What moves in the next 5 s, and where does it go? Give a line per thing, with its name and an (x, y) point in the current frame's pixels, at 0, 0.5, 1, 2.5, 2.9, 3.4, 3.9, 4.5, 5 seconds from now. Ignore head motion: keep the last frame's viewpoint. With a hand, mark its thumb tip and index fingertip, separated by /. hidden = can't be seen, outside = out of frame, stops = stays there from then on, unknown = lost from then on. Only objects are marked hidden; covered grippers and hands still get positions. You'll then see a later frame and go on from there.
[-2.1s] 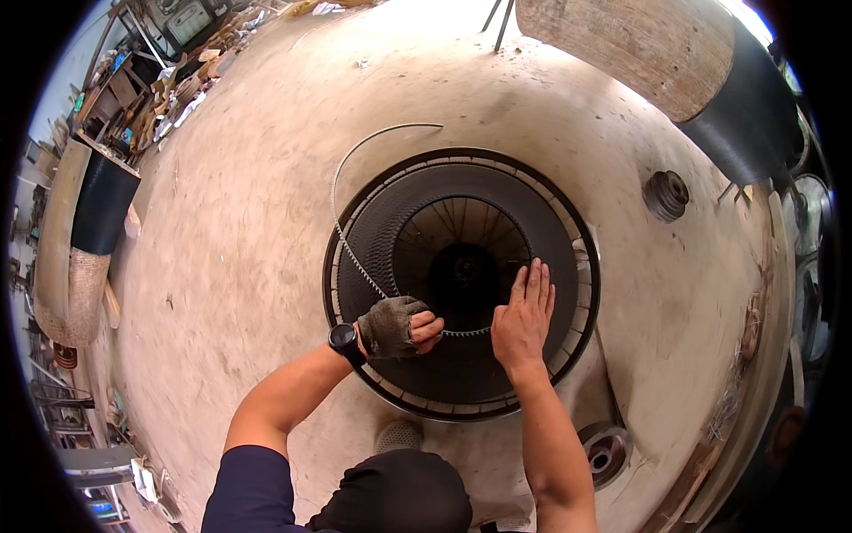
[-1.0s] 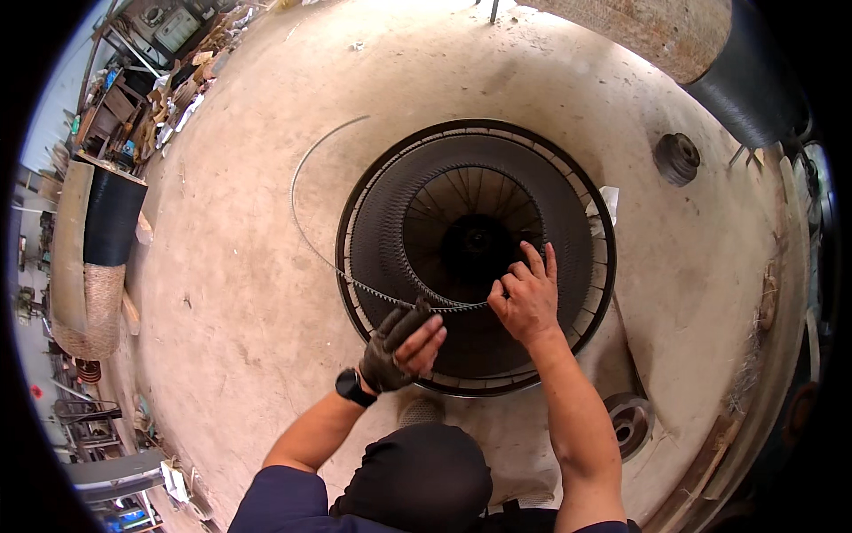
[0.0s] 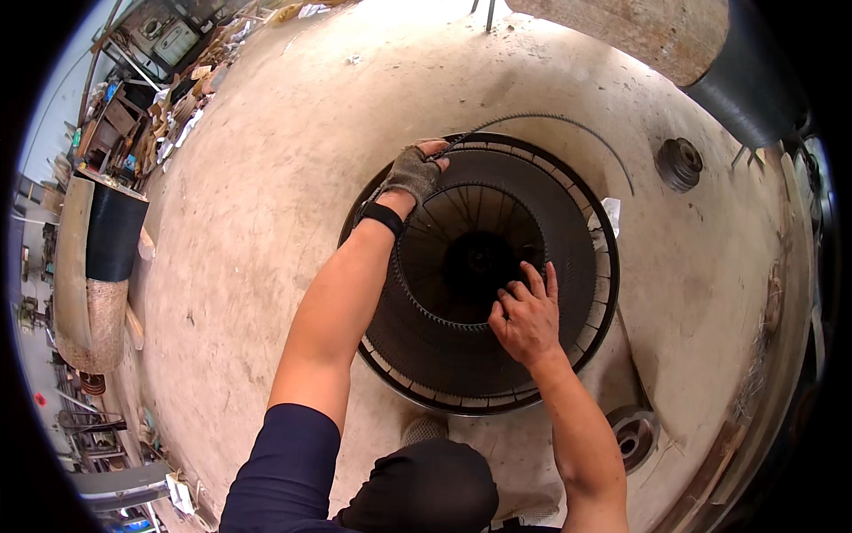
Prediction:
coiled serrated metal strip: (446, 147) (490, 157) (528, 159) (564, 266) (543, 282) (516, 330) (486, 348) (447, 330) (431, 318)
left hand: (447, 162)/(448, 144) (462, 185)/(469, 164) (455, 188)/(468, 165) (463, 187)/(481, 169) (454, 190)/(483, 171) (414, 209)/(426, 196) (375, 341)/(386, 329) (393, 320)/(387, 299) (384, 291)/(371, 271)
right hand: (500, 302)/(504, 291) (494, 304)/(502, 295) (597, 238)/(622, 213) (499, 400)/(489, 380) (448, 380)/(448, 359) (445, 373)/(446, 351) (437, 366)/(444, 346) (429, 353)/(443, 338) (438, 326)/(458, 323)

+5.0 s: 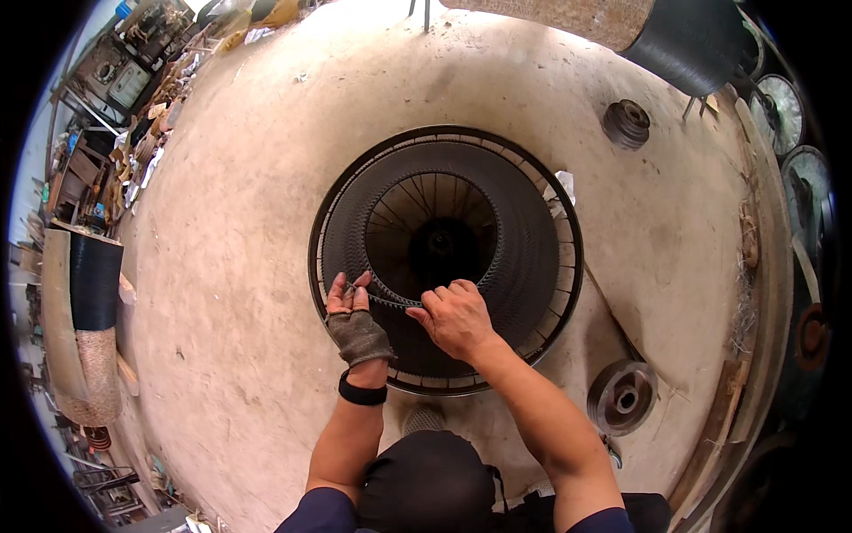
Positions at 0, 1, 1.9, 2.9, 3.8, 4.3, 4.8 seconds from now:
coiled serrated metal strip: (403, 305) (398, 297) (408, 295) (401, 290) (401, 289) (401, 297) (419, 294)
left hand: (356, 288)/(341, 271) (383, 270)/(349, 247) (387, 269)/(348, 252) (386, 271)/(359, 250) (387, 268)/(361, 239) (384, 274)/(359, 241) (421, 290)/(413, 298)
right hand: (411, 311)/(431, 306) (410, 300)/(418, 306) (414, 295)/(417, 299) (407, 288)/(410, 293) (406, 289)/(411, 297) (416, 319)/(413, 299) (425, 322)/(434, 307)

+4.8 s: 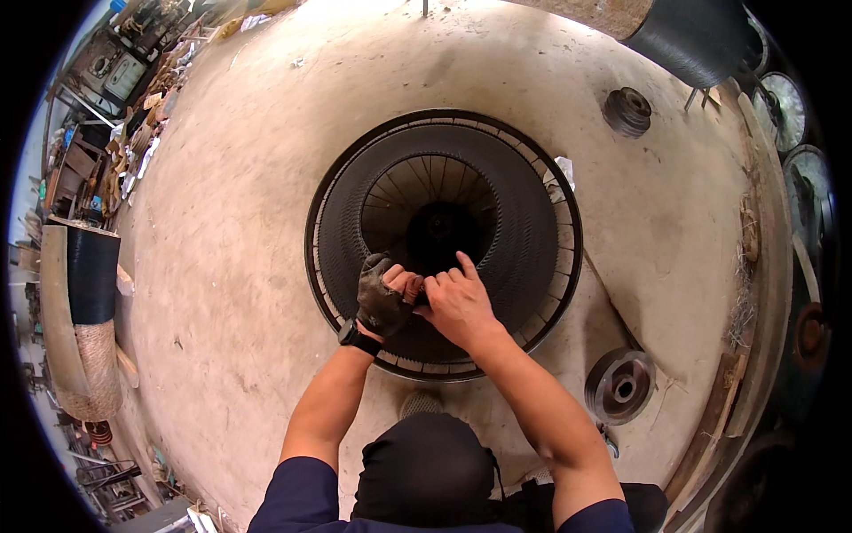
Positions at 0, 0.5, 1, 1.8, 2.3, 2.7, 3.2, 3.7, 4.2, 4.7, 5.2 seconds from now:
coiled serrated metal strip: (418, 278) (423, 285) (412, 278) (383, 259) (399, 268) (415, 277) (435, 277) (440, 289) (444, 283) (461, 288) (455, 297)
thin silver tie wire: hidden hidden hidden (658, 407) (658, 407) (658, 407) (661, 355) (659, 300) (571, 254) (537, 149) (453, 173)
left hand: (420, 274)/(412, 282) (418, 272)/(404, 287) (404, 268)/(394, 279) (376, 253)/(366, 246) (363, 264)/(353, 260) (410, 271)/(399, 282) (428, 273)/(421, 279) (430, 279)/(425, 291) (433, 274)/(424, 288) (450, 282)/(439, 296) (447, 297)/(433, 308)
right hand: (424, 307)/(434, 292) (537, 293)/(544, 273) (629, 352)/(628, 349) (633, 449)/(646, 441) (565, 515)/(579, 515) (653, 435)/(658, 427) (662, 300)/(668, 278) (661, 296)/(663, 290) (663, 214)/(650, 194) (546, 106)/(548, 103) (451, 158)/(454, 160)

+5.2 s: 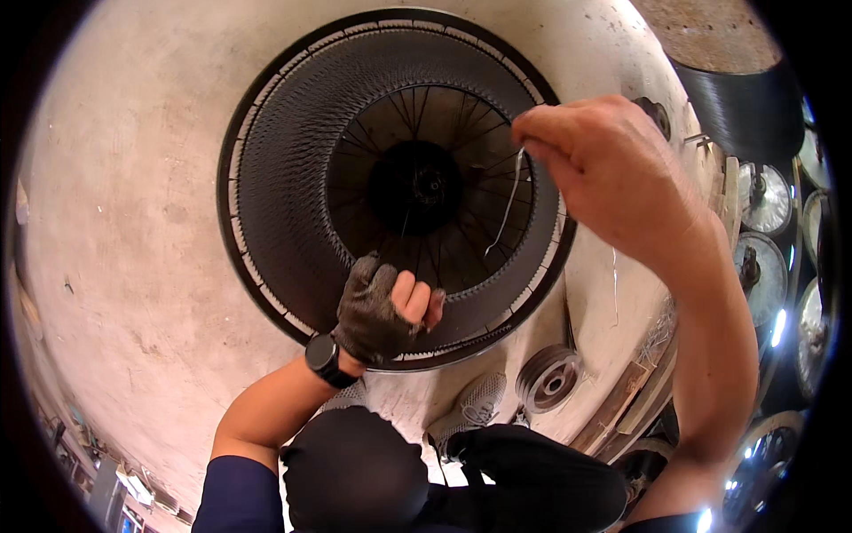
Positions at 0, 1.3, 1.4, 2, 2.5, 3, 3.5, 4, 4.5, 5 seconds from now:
thin silver tie wire: (522, 151) (439, 223) (438, 223) (431, 223) (425, 240) (443, 234) (442, 237) (439, 248) (441, 255) (446, 264)
left hand: (430, 292)/(412, 307) (431, 283)/(422, 289) (431, 283)/(422, 289) (431, 285)/(421, 291) (433, 285)/(418, 295) (431, 281)/(421, 292) (431, 282)/(421, 291) (430, 283)/(420, 293) (431, 281)/(424, 283) (432, 281)/(424, 278)
right hand: (550, 141)/(545, 142) (454, 214)/(442, 211) (453, 212)/(441, 209) (438, 211)/(426, 209) (434, 228)/(426, 226) (453, 219)/(441, 219) (445, 223)/(438, 225) (444, 228)/(432, 221) (443, 235)/(429, 229) (462, 249)/(461, 244)

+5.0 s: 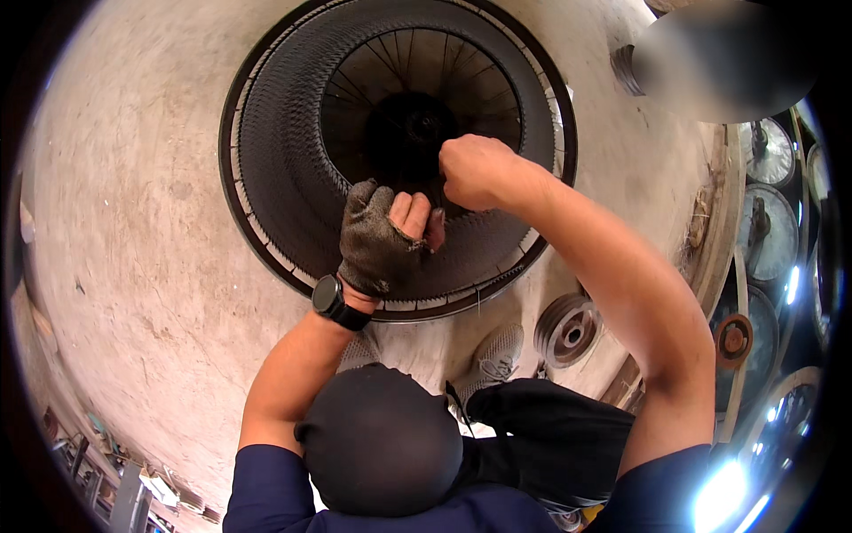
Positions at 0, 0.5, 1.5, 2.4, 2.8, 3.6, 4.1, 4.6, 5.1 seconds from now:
thin silver tie wire: (445, 204) (450, 208) (463, 214) (486, 227) (498, 219) (492, 211) (487, 208) stops
left hand: (430, 214)/(422, 210) (429, 210)/(422, 210) (450, 223)/(452, 174) (445, 222)/(464, 198) (446, 224)/(461, 200) (444, 224)/(463, 199) (448, 223)/(465, 198) (444, 223)/(457, 199) (445, 222)/(457, 199)
right hand: (459, 186)/(458, 184) (464, 194)/(460, 191) (476, 265)/(472, 221) (578, 274)/(571, 274) (500, 302)/(503, 294) (486, 280)/(491, 283) (489, 269)/(488, 277) (473, 279)/(473, 278) (493, 264)/(494, 263)

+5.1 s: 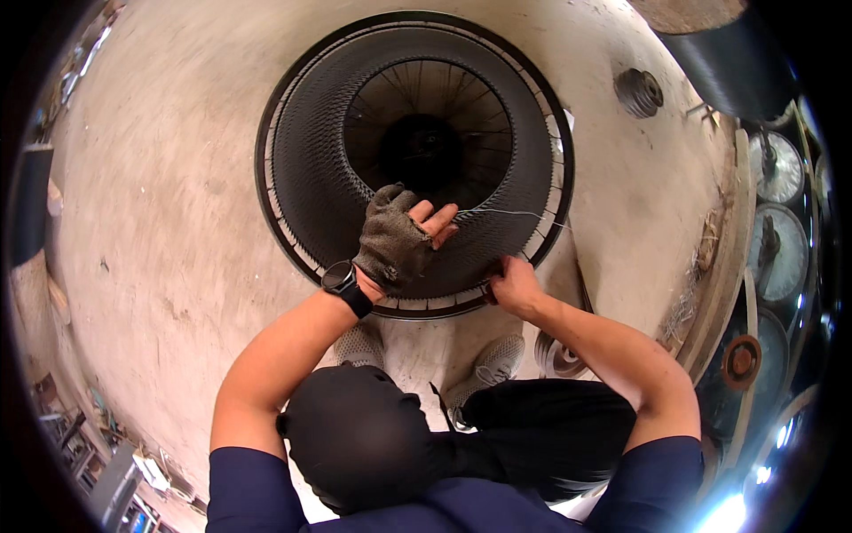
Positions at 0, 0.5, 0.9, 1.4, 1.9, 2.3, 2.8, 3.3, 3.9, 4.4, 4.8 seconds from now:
coiled serrated metal strip: (446, 220) (438, 223) (424, 222) (423, 226) (431, 218) (424, 219) stops
thin silver tie wire: (482, 211) (476, 213) (481, 209) (488, 211) (489, 209) (494, 203) (498, 229) (472, 242) (463, 248) (464, 251) (470, 249)
left hand: (447, 227)/(457, 206) (426, 239)/(448, 210) (417, 241)/(433, 211) (417, 239)/(435, 213) (453, 238)/(440, 211) (465, 208)/(448, 203) (470, 222)/(479, 210) (466, 269)/(471, 250) (452, 288)/(467, 269) (456, 299)/(462, 285) (463, 292)/(467, 286)
right hand: (495, 274)/(496, 274) (493, 275)/(488, 272) (489, 274)/(485, 270) (485, 277)/(484, 271) (481, 277)/(482, 268) (477, 275)/(479, 266) (477, 277)/(478, 267) (472, 285)/(478, 274) (469, 295)/(472, 279) (474, 293)/(473, 275) (489, 297)/(496, 285)

